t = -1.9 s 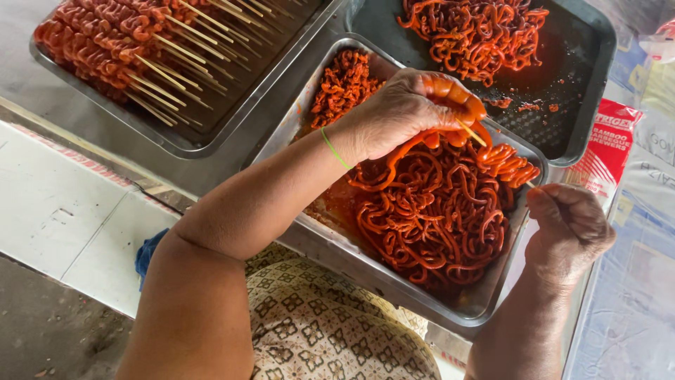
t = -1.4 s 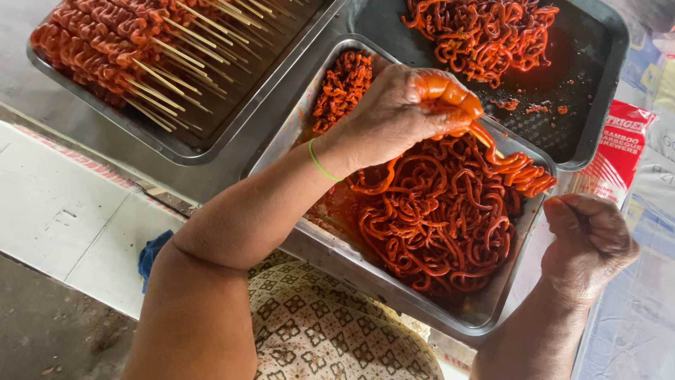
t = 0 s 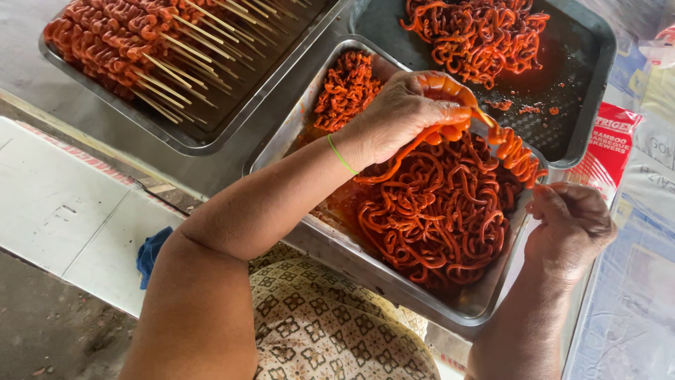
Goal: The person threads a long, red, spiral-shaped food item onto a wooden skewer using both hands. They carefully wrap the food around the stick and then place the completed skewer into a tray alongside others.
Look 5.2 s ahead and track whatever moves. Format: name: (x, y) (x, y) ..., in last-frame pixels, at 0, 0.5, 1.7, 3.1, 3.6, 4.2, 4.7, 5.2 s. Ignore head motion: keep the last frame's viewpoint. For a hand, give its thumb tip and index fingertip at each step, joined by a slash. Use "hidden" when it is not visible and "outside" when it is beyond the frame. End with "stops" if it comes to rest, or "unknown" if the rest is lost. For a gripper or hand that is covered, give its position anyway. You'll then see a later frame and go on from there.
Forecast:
wooden skewer with red coiled food: (515, 154) (520, 158) (517, 151) (513, 150) (508, 143) (509, 150) (507, 147) (494, 146)
right hand: (546, 194)/(552, 195) (548, 198)/(561, 197) (551, 195)/(552, 194) (544, 193)/(546, 194) (540, 188)/(544, 192) (547, 197)/(564, 198) (538, 192)/(555, 195) (522, 190)/(526, 186)

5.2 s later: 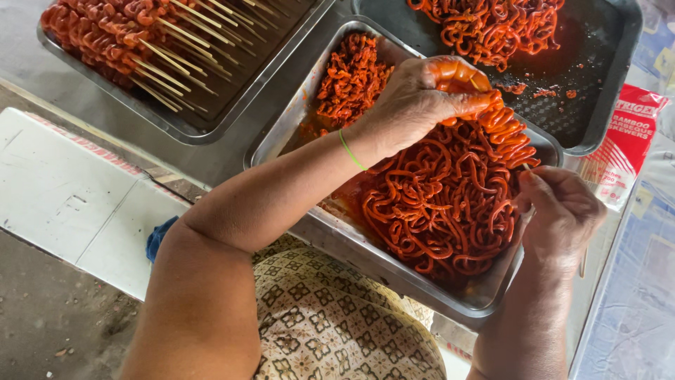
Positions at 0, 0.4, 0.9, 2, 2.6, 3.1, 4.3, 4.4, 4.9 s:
left hand: (481, 100)/(487, 92) (472, 91)/(474, 89) (466, 80)/(470, 77) (485, 87)/(493, 85) (489, 103)/(501, 90) (495, 99)/(501, 92) (468, 73)/(466, 73) (465, 66)/(468, 65) (464, 66)/(470, 58)
right hand: (535, 179)/(539, 175) (554, 178)/(558, 179) (555, 186)/(566, 183) (543, 175)/(555, 179) (530, 174)/(529, 175) (532, 171)/(531, 171) (545, 172)/(547, 176) stops

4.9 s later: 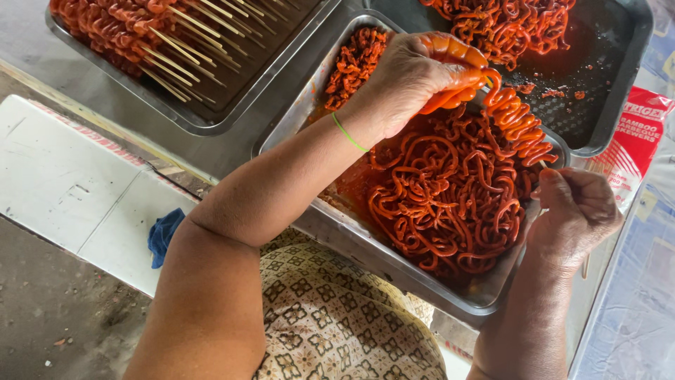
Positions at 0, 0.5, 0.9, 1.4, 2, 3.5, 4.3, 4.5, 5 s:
wooden skewer with red coiled food: (519, 125) (513, 128) (511, 128) (507, 133) (516, 133) (534, 128) (523, 128) (521, 127) (515, 126)
left hand: (473, 69)/(480, 61) (479, 67)/(486, 77) (490, 79)/(496, 78) (502, 93)/(504, 94) (476, 76)/(482, 71) (481, 87)/(487, 84) (477, 77)/(484, 68) (480, 77)/(488, 70) (491, 89)/(496, 76)
right hand: (548, 179)/(554, 180) (545, 175)/(551, 178) (542, 176)/(546, 178) (536, 175)/(532, 176) (553, 183)/(562, 182) (563, 180)/(571, 180) (557, 179)/(566, 181) (555, 180)/(565, 181) (544, 176)/(542, 177)

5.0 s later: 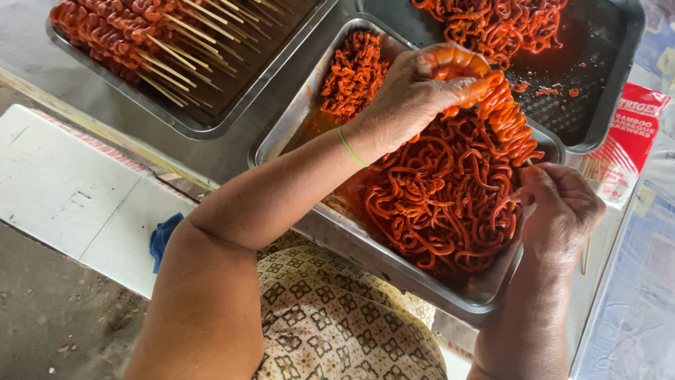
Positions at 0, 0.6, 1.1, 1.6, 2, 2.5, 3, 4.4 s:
wooden skewer with red coiled food: (508, 122) (498, 127) (500, 121) (498, 120) (495, 121) (518, 123) (512, 124) (506, 123)
left hand: (483, 87)/(488, 73) (492, 122)/(488, 112) (493, 107)/(491, 100) (495, 117)/(491, 112) (496, 121)/(493, 107) (477, 89)/(482, 84) (457, 68)/(469, 68) (484, 87)/(490, 73)
right hand: (539, 172)/(538, 173) (533, 176)/(533, 175) (533, 174)/(534, 174) (528, 175)/(528, 174) (528, 175)/(530, 172) (549, 171)/(548, 174) (551, 178)/(558, 177) (539, 170)/(546, 173)

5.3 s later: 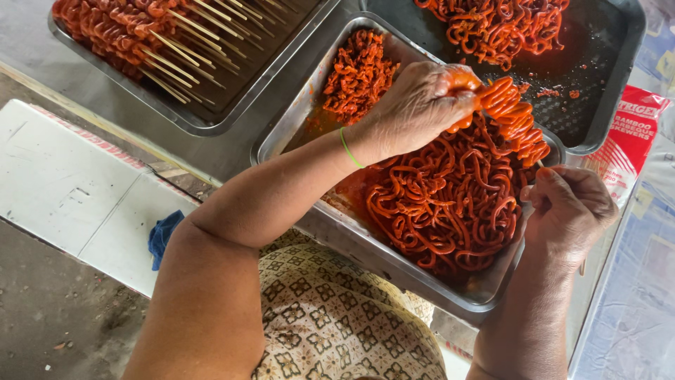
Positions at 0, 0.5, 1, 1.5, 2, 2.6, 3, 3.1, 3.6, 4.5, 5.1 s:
wooden skewer with red coiled food: (515, 120) (489, 131) (503, 127) (498, 129) (488, 126) (480, 124) (485, 118) (484, 115) (482, 115) (302, 124) outside
left hand: (482, 96)/(461, 107) (449, 100)/(456, 108) (405, 145)/(437, 145) (467, 138)/(465, 95) (478, 106)/(486, 96) (471, 99)/(479, 90) (480, 116)/(492, 89) (479, 112)/(492, 87) (453, 115)/(465, 54) (331, 86)/(324, 42) outside
right hand: (550, 174)/(557, 175) (529, 175)/(536, 173) (537, 174)/(541, 171) (537, 175)/(544, 174) (527, 177)/(530, 172) (519, 176)/(522, 179) (522, 175)/(525, 177) (519, 175)/(524, 175) (515, 180)/(508, 179) (427, 163)/(422, 159) outside

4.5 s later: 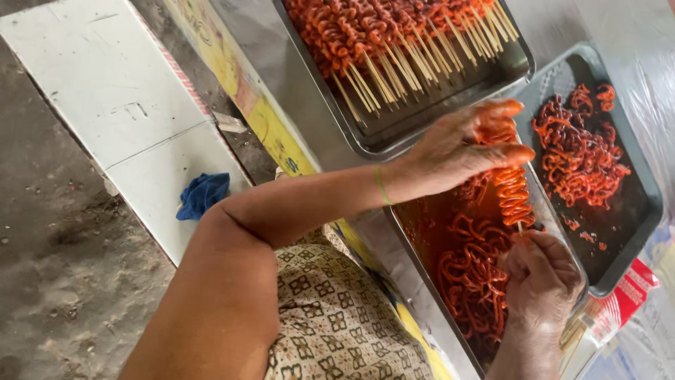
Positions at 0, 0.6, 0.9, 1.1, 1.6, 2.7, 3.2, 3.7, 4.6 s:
wooden skewer with red coiled food: (509, 179) outside outside outside outside outside hidden hidden hidden
long red food strand: hidden hidden hidden hidden hidden hidden hidden (501, 223) (542, 231)
left hand: (518, 156)/(520, 120) outside outside outside outside unknown
right hand: (528, 240)/(524, 234) (477, 46)/(476, 45) outside outside (486, 0)/outside (534, 102)/(532, 100) (579, 283)/(578, 281) (555, 355)/(554, 355) (554, 369)/(559, 374)

